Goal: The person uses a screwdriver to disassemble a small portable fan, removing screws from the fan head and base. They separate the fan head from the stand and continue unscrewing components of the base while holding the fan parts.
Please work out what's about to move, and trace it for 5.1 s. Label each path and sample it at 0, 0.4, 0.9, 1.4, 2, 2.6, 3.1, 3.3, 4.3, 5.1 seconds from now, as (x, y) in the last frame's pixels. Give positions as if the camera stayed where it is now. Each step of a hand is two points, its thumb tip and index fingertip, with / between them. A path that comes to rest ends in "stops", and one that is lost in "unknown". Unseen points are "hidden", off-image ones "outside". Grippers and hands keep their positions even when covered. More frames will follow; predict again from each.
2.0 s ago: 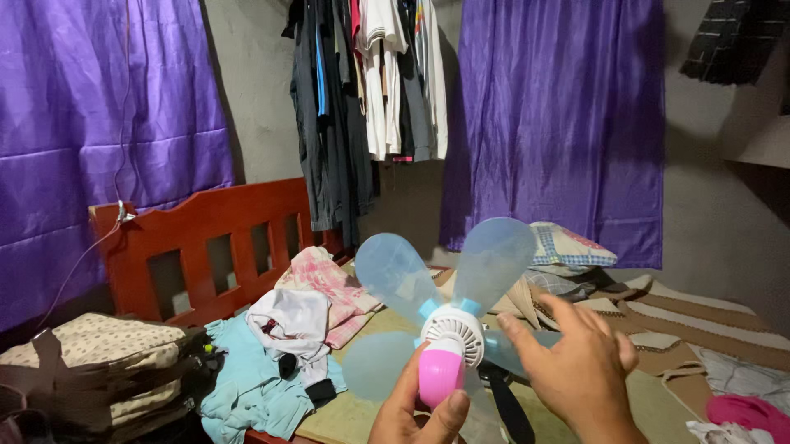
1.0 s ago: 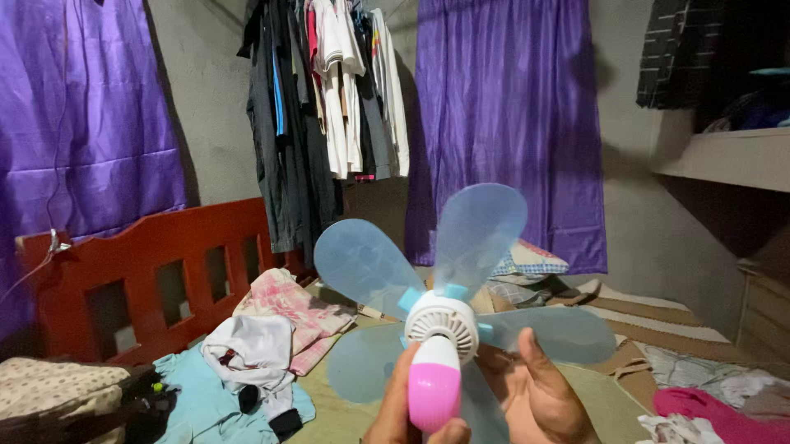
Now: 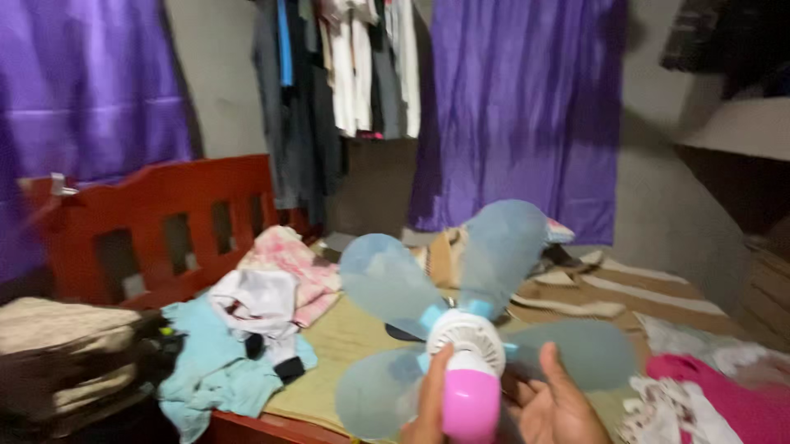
white and pink clip fan with blue blades: (465, 347) (459, 322) (427, 325) (432, 307) (442, 294) (419, 309) (423, 315) (418, 319) (374, 346) (383, 376)
yellow-handled screwdriver: hidden hidden hidden hidden hidden (357, 382) (358, 375) (328, 367) (333, 341) (340, 334)
left hand: (473, 378)/(444, 326) (481, 391)/(446, 316) (443, 383)/(412, 318) (453, 367)/(426, 302) (386, 327)/(382, 312) (354, 358)/(348, 361) (358, 387)/(345, 382) (336, 376)/(326, 379) (336, 351)/(329, 346) (347, 345)/(338, 340)
right hand: (550, 339)/(496, 345) (531, 326)/(470, 340) (486, 341)/(466, 350) (484, 328)/(445, 333) (458, 297)/(439, 305) (428, 306)/(414, 315) (431, 314)/(417, 320) (423, 315)/(411, 327) (370, 373)/(381, 348) (389, 375)/(386, 358)

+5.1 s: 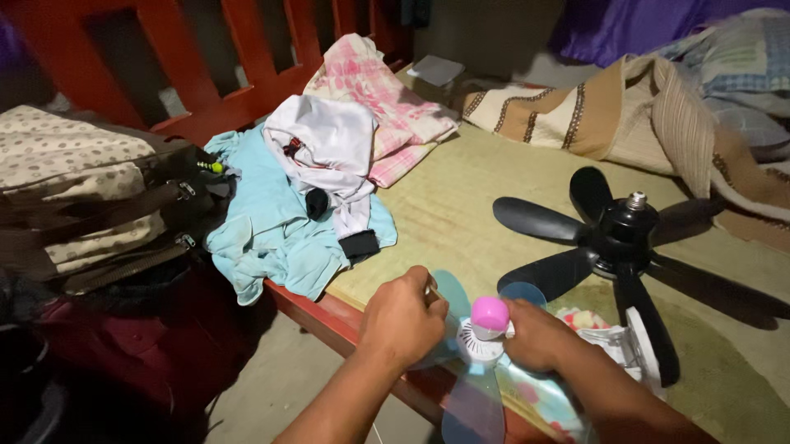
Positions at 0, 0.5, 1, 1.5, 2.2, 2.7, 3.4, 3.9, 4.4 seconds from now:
white and pink clip fan with blue blades: (481, 338) (479, 342) (476, 339) (485, 310) outside outside hidden outside hidden
yellow-handled screwdriver: (432, 291) (430, 312) (427, 321) (417, 304) hidden (653, 407) hidden outside hidden
left hand: (439, 306)/(426, 292) (435, 317)/(420, 312) (435, 322)/(421, 314) (420, 308)/(411, 292) unknown
right hand: (492, 341)/(488, 311) (503, 340)/(497, 295) (504, 353)/(503, 340) (500, 317)/(518, 297) unknown

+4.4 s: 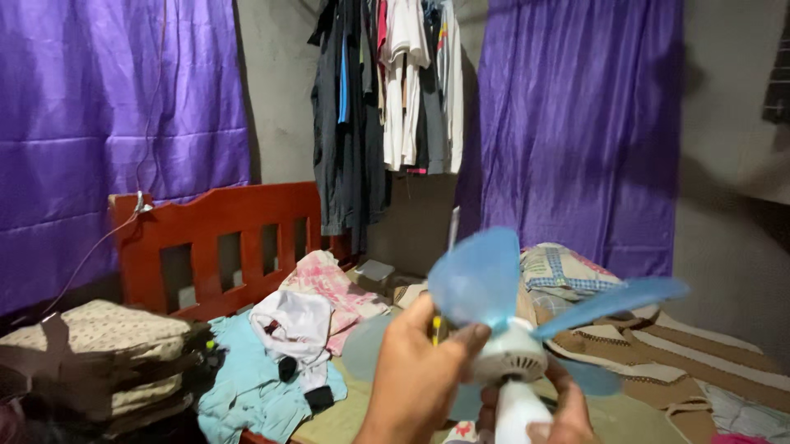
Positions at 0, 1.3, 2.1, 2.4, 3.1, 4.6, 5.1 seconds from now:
white and pink clip fan with blue blades: (509, 355) (504, 375) (462, 391) (486, 402) (516, 379) (530, 389) (518, 355)
yellow-handled screwdriver: (441, 311) (414, 372) (391, 386) (409, 377) (393, 382) (430, 380) (367, 371)
left hand: (486, 325)/(480, 306) (442, 364)/(449, 371) (396, 362)/(419, 363) (409, 361)/(434, 360) (401, 349)/(440, 374) (477, 379)/(473, 378) (369, 337)/(401, 340)
right hand: (536, 404)/(521, 355) (525, 401)/(505, 376) (520, 398)/(497, 379) (505, 390)/(483, 373) (527, 380)/(501, 364) (541, 374)/(510, 364) (542, 356)/(502, 341)

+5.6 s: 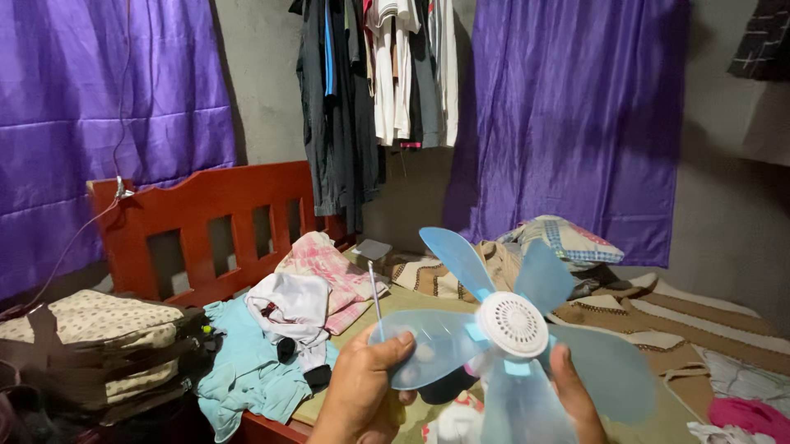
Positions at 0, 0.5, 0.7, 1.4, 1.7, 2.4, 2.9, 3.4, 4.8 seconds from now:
white and pink clip fan with blue blades: (511, 328) (495, 341) (482, 350) (468, 341) (474, 336) (474, 331) (493, 306) (463, 337) (448, 377)
yellow-handled screwdriver: (381, 333) (385, 324) (379, 327) (363, 334) (390, 330) (385, 325) (353, 297) (390, 357) (432, 388)
left hand: (405, 333)/(415, 325) (409, 332)/(416, 323) (405, 336)/(413, 326) (393, 359)/(393, 349) (414, 358)/(414, 357) (406, 364)/(410, 361) (366, 302)/(379, 330) (423, 382)/(416, 352) (438, 409)/(429, 383)
right hand: (565, 337)/(495, 343) (488, 383)/(535, 312) (460, 386)/(496, 294) (452, 370)/(465, 300) (454, 365)/(469, 293) (462, 365)/(463, 290) (485, 332)/(494, 276) (474, 328)/(457, 333) (448, 371)/(439, 379)

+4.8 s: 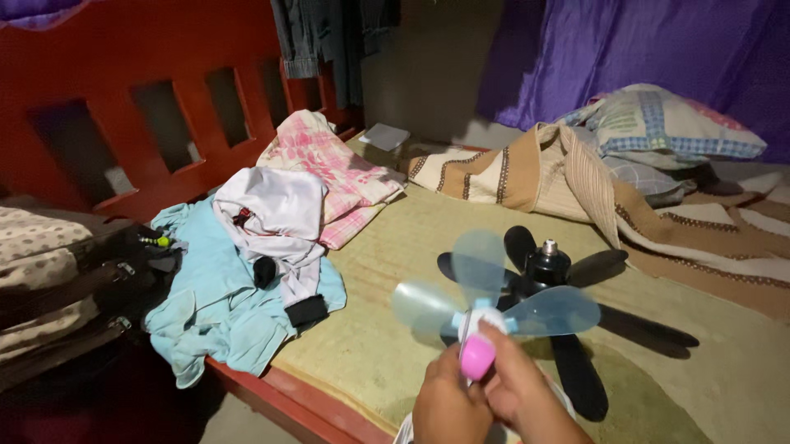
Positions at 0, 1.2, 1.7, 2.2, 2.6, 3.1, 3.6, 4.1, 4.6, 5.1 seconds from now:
white and pink clip fan with blue blades: (483, 329) (454, 339) (455, 341) (453, 343) (438, 349) (404, 367) (409, 350) (408, 338) stops
yellow-handled screwdriver: (462, 352) (430, 378) (437, 388) (438, 398) (424, 412) (388, 433) (395, 410) (384, 396) stops
left hand: (471, 385)/(457, 344) (432, 392)/(433, 386) (441, 395)/(430, 394) (431, 395)/(439, 400) (437, 416)/(412, 402) (396, 440)/(391, 421) (397, 410)/(388, 396) (391, 405)/(387, 388) (386, 434)/(380, 407) (386, 412)/(391, 414)
right hand: (483, 321)/(469, 330) (450, 342)/(442, 351) (453, 345)/(442, 351) (452, 346)/(445, 361) (435, 357)/(438, 365) (395, 377)/(403, 379) (400, 357)/(401, 367) (399, 342)/(398, 352) stops

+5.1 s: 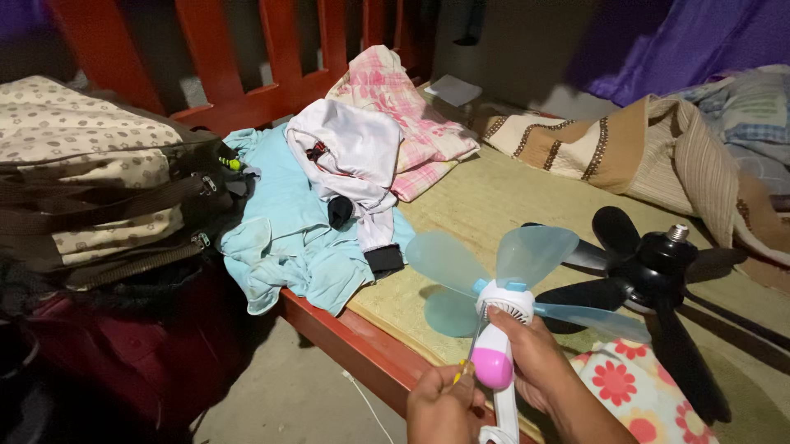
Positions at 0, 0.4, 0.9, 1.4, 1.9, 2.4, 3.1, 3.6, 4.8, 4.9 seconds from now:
yellow-handled screwdriver: (465, 364) (471, 365) (464, 381) (461, 372) (461, 368) (463, 358) (457, 363) (459, 364) (455, 354) (458, 347)
left hand: (468, 376)/(471, 378) (467, 368)/(469, 383) (473, 381)/(462, 385) (467, 384)/(457, 381) (470, 371)/(457, 377) (457, 364)/(462, 385) (464, 363)/(453, 368) (463, 366)/(452, 371) (449, 350)/(452, 365) (455, 351)/(449, 360)

